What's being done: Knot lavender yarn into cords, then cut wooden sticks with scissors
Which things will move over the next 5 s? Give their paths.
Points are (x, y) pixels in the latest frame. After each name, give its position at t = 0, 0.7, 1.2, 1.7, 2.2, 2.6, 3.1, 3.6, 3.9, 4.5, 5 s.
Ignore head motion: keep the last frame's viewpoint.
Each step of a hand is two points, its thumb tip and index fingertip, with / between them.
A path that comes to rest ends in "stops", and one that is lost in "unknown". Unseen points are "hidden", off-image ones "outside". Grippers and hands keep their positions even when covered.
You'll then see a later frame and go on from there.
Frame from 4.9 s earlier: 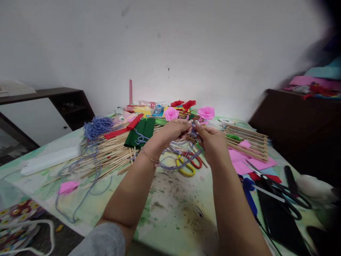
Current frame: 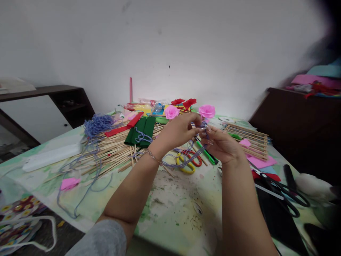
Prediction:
left hand: (201, 130)/(200, 127) (205, 120)/(194, 133) (202, 118)/(193, 131) (203, 120)/(195, 132) (198, 121)/(191, 130) (192, 117)/(187, 126) (196, 117)/(192, 132) (208, 139)/(203, 146) (204, 133)/(196, 144) (200, 125)/(194, 139) (203, 127)/(199, 129)
right hand: (204, 130)/(203, 126) (202, 131)/(201, 126) (203, 129)/(202, 124) (201, 128)/(201, 125) (203, 126)/(203, 125) (206, 124)/(210, 124) (205, 127)/(210, 123) (207, 127)/(211, 124) (202, 129)/(201, 132) (200, 133)/(204, 139) (201, 132)/(203, 138)

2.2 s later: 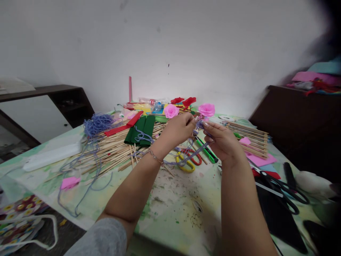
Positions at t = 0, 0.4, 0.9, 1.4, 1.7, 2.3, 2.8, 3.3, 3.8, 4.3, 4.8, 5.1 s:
lavender yarn cord: (199, 127) (198, 127) (200, 132) (205, 134) (201, 134) (198, 133) (199, 133) (202, 134) (197, 133) (198, 131) (200, 128) (201, 130)
left hand: (197, 119)/(191, 128) (191, 115)/(186, 124) (195, 115)/(192, 130) (208, 137)/(202, 144) (203, 131)/(195, 142) (199, 124)/(193, 138) (202, 126)/(198, 128) (202, 133)/(206, 133) (191, 133)/(188, 139) (194, 130)/(198, 125) (190, 113)/(185, 120) (189, 114)/(186, 125)
right hand: (202, 125)/(202, 124) (205, 122)/(209, 122) (204, 125)/(209, 121) (206, 125)/(211, 122) (201, 127)/(200, 130) (199, 131)/(203, 137) (200, 130)/(203, 137) (199, 131)/(201, 135) (197, 126)/(202, 137) (201, 125)/(206, 135) (203, 125)/(209, 135) (205, 124)/(212, 135)

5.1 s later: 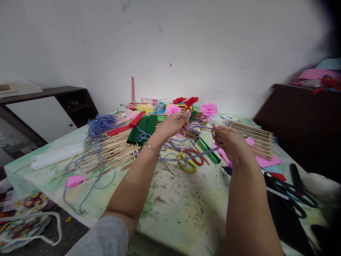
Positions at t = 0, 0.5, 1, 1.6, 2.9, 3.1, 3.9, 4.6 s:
lavender yarn cord: (204, 130) (207, 128) (204, 124) (202, 123) (180, 172) (180, 172) (179, 172) (192, 139)
left hand: (191, 113)/(188, 124) (206, 128)/(202, 136) (194, 118)/(189, 127) (122, 102)/(121, 105) (137, 125)/(135, 126) (131, 120)/(130, 121) (142, 131)/(143, 130) (195, 119)/(190, 131)
right hand: (207, 124)/(214, 134) (210, 122)/(216, 131) (212, 122)/(217, 129) (212, 121)/(214, 128) (196, 162)/(197, 163) (195, 155)/(194, 155) (198, 146)/(196, 143) (193, 128)/(197, 121)

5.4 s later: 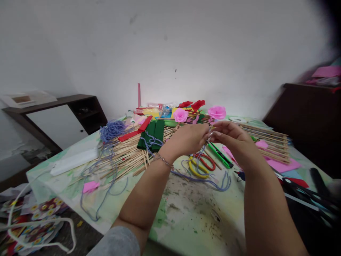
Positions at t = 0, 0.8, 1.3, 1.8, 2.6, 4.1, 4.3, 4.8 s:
lavender yarn cord: (205, 146) (206, 144) (207, 144) (207, 139) (203, 146) (192, 156) (194, 146) (197, 144)
left hand: (210, 135)/(204, 138) (208, 133)/(204, 136) (209, 132)/(204, 138) (201, 123)/(195, 129) (178, 121)/(177, 122) (182, 129)/(182, 132) (190, 143)/(196, 141) (193, 144)/(191, 148)
right hand: (213, 132)/(214, 127) (215, 132)/(217, 127) (212, 133)/(213, 129) (215, 131)/(215, 126) (216, 136)/(216, 125) (192, 148)/(192, 152) (192, 144)/(195, 148) (200, 138)/(200, 142)

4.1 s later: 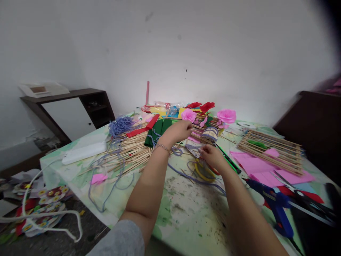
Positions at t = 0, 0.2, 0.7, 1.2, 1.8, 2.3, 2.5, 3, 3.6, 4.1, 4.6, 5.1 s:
lavender yarn cord: (198, 158) (201, 148) (205, 147) (206, 143) (216, 137) (210, 140) (199, 139) (176, 146) (153, 125) (119, 127) (182, 136) (209, 146)
yellow-handled scissors: (203, 170) (203, 170) (203, 170) (203, 170) (203, 170) (203, 170) (203, 170) (203, 170) (214, 160) (218, 157) (218, 157) (222, 160)
red-handled scissors: (215, 169) (215, 169) (215, 169) (215, 169) (215, 169) (215, 169) (215, 169) (206, 167) (218, 150) (226, 152) (224, 151) (234, 156)
left hand: (192, 130)/(191, 133) (199, 145)/(205, 144) (202, 146)/(200, 150) (208, 145)/(209, 137) (218, 143)/(221, 123) (205, 148)/(205, 150) (198, 141)/(196, 142) (180, 132)/(177, 132) (114, 100)/(119, 105) (65, 98)/(73, 101) (192, 114)/(191, 118) (222, 138)/(219, 144)
right hand: (199, 150)/(199, 154) (201, 146)/(204, 150) (210, 141)/(209, 144) (206, 144)/(206, 138) (219, 133)/(217, 137) (214, 134)/(213, 138) (207, 144)/(207, 144) (213, 175)/(209, 174) (221, 159)/(220, 158) (227, 159)/(229, 160) (223, 151)/(224, 152) (223, 135)/(215, 132)

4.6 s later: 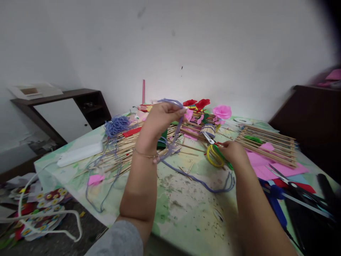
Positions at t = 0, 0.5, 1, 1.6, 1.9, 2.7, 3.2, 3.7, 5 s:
lavender yarn cord: (177, 134) (204, 143) (207, 148) (213, 142) (213, 141) (211, 142) (210, 142) (211, 144) (215, 146)
red-handled scissors: (220, 147) (229, 151) stops
left hand: (186, 111)/(185, 116) (216, 134)/(213, 140) (213, 145)/(212, 150) (220, 125)/(220, 124) (220, 123)/(222, 125) (222, 120)/(222, 124) (227, 129)/(224, 129) (229, 134)/(226, 135) (231, 140)/(227, 141)
right hand: (219, 147)/(220, 148) (217, 131)/(210, 128) (211, 132)/(210, 130) (215, 129)/(215, 128) (216, 129)/(216, 128) (212, 134)/(212, 131) (213, 133)/(213, 130) (236, 126)/(232, 123) (226, 137)/(225, 131)

